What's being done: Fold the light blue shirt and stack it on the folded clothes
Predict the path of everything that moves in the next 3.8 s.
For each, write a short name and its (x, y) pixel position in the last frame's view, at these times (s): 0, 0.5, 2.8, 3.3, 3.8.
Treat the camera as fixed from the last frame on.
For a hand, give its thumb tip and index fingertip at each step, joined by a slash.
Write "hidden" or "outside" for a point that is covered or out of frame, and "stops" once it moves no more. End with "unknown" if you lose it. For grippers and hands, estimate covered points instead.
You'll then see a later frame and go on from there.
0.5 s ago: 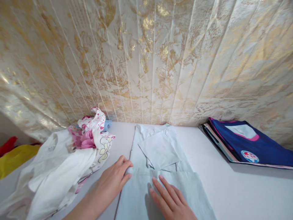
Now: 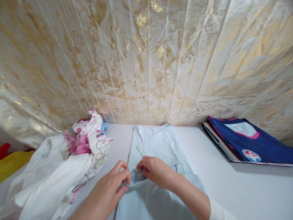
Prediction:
left hand: (121, 187)/(127, 186) (129, 180)/(130, 182) unknown
right hand: (146, 171)/(137, 170) (144, 178)/(142, 177) (136, 174)/(132, 166) (198, 172)/(199, 176) (206, 184)/(192, 177)

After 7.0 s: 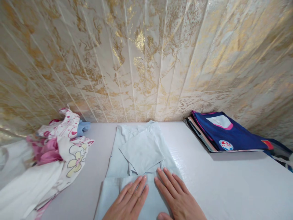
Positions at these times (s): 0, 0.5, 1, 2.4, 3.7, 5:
light blue shirt: (140, 170) (140, 170) (140, 168) (142, 175) stops
left hand: (135, 202)/(150, 187) (168, 210)/(166, 176) (169, 193)/(173, 178) (123, 201)/(129, 183) (125, 202)/(128, 185) (123, 200)/(129, 179)
right hand: (156, 215)/(152, 180) (167, 156)/(159, 155) (154, 154)/(147, 148) (140, 180)/(135, 184) (137, 180)/(132, 183) (137, 182)/(129, 185)

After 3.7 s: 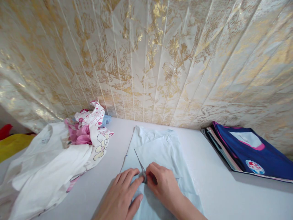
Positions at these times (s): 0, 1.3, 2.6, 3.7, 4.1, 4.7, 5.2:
light blue shirt: (158, 175) (158, 176) (154, 167) (153, 166) (154, 166) (154, 163) (153, 164)
left hand: (139, 194)/(144, 179) (139, 192)/(146, 174) (164, 180)/(172, 171) (190, 183)/(185, 161) (184, 172)/(178, 154) (155, 140)/(159, 137) (140, 128)/(138, 128)
right hand: (152, 177)/(147, 178) (152, 179)/(145, 180) (178, 135)/(177, 136) (172, 131)/(170, 131) (171, 136)/(168, 134) (167, 136)/(166, 133) (143, 154)/(137, 143)

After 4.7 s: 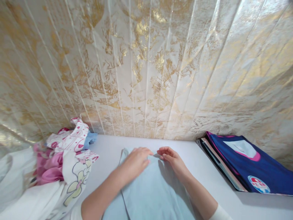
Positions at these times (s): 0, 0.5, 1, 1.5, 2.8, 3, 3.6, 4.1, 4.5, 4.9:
left hand: (148, 162)/(153, 157) (132, 146)/(129, 146) (126, 149)/(127, 150) (130, 149)/(128, 148) (141, 173)/(141, 169) (141, 173)/(140, 175) (139, 173)/(140, 171) (154, 191)/(149, 201) (143, 172)/(149, 173) (142, 175)/(148, 175)
right hand: (162, 155)/(160, 151) (134, 185)/(127, 170) (141, 169)/(138, 162) (149, 163)/(147, 166) (162, 158)/(155, 155) (164, 170)/(157, 162) (151, 187)/(149, 165) (170, 186)/(157, 186) (179, 181)/(163, 181) (166, 175)/(157, 177)

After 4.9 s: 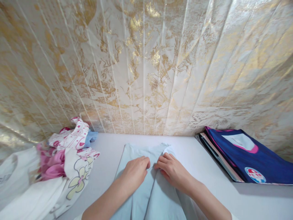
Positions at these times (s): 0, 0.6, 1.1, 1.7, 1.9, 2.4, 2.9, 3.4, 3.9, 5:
light blue shirt: (149, 193) (150, 193) (151, 193) (154, 193) (154, 192) (156, 193) stops
left hand: (142, 170)/(148, 170) (150, 169)/(157, 165) (167, 172)/(170, 172) (171, 173)/(175, 174) (156, 163)/(162, 164) (145, 166)/(148, 157) (146, 172)/(152, 166) (149, 181)/(153, 164) (154, 194)/(159, 180) outside
right hand: (165, 169)/(156, 172) (176, 189)/(167, 196) (190, 186)/(182, 197) (195, 172)/(186, 178) (203, 179)/(196, 187) (183, 176)/(175, 173) (178, 174)/(175, 175) (185, 175)/(179, 176) (185, 174)/(180, 177) (175, 168)/(165, 167)

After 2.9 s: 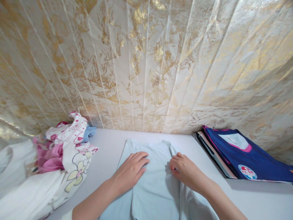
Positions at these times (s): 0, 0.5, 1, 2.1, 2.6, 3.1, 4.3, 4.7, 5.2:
left hand: (144, 167)/(150, 162) (147, 176)/(151, 160) (151, 188)/(157, 175) (174, 214)/(169, 218) (164, 215)/(167, 193) (148, 168)/(152, 156) (161, 173)/(162, 157) (174, 177)/(171, 159) (179, 185)/(174, 164)
right hand: (175, 169)/(172, 171) (181, 171)/(176, 172) (181, 170)/(176, 172) (172, 164)/(163, 163) (170, 176)/(160, 173) (165, 199)/(154, 199) (181, 157)/(176, 155) (197, 174)/(201, 175) (172, 145)/(174, 143)

